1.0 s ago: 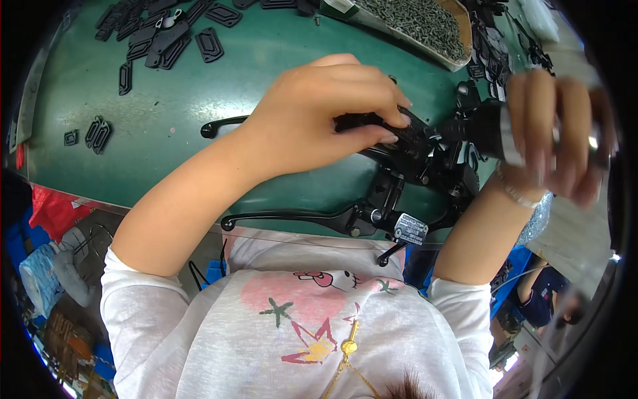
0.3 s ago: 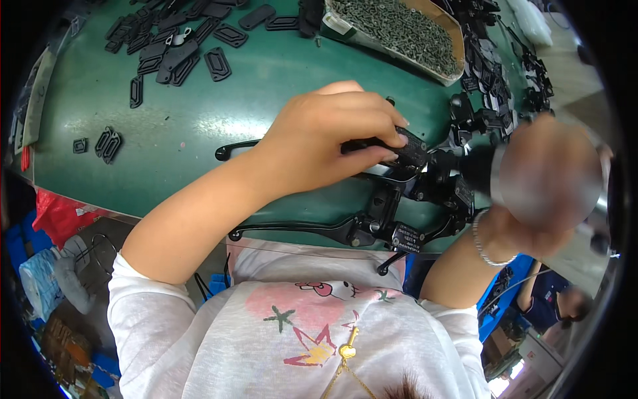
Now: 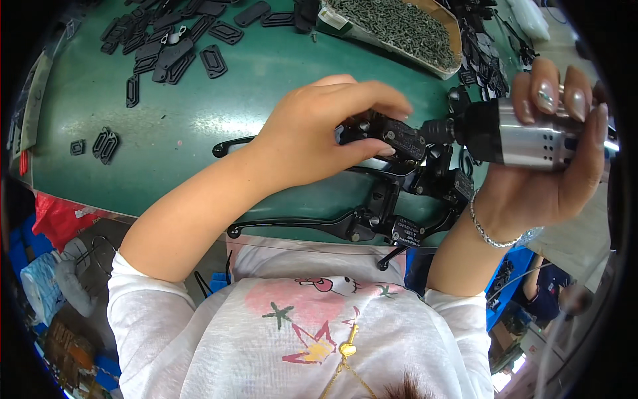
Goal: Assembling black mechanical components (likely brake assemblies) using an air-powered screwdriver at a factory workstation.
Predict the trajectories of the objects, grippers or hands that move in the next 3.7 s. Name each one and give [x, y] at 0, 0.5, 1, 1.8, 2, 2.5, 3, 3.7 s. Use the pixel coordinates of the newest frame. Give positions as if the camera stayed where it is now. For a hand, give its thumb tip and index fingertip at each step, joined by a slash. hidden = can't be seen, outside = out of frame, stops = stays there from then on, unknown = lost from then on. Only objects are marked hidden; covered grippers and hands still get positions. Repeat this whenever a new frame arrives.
silver and black air screwdriver: [518, 134] [500, 122] [497, 114] [478, 112] [517, 111] [556, 130] stops
black brake lever assembly: [384, 136] [379, 131] [377, 131] [383, 138] [403, 126] [408, 136] [408, 136] [257, 126]
black brake lever assembly: [377, 217] [377, 217] [377, 217] [377, 217] [377, 217] [377, 217] [377, 199] [306, 110]
bunch of black brake lever assemblies: [439, 182] [439, 182] [439, 182] [439, 182] [439, 182] [439, 182] [442, 169] [455, 178]
left hand: [377, 150]/[398, 121] [378, 149]/[402, 98] [378, 148]/[400, 100] [382, 149]/[393, 117] [397, 133]/[403, 110] [332, 214]/[349, 138] [315, 201]/[338, 144] [223, 192]/[223, 159]
right hand: [605, 140]/[592, 114] [589, 134]/[565, 104] [556, 104]/[522, 67] [516, 58]/outside unknown

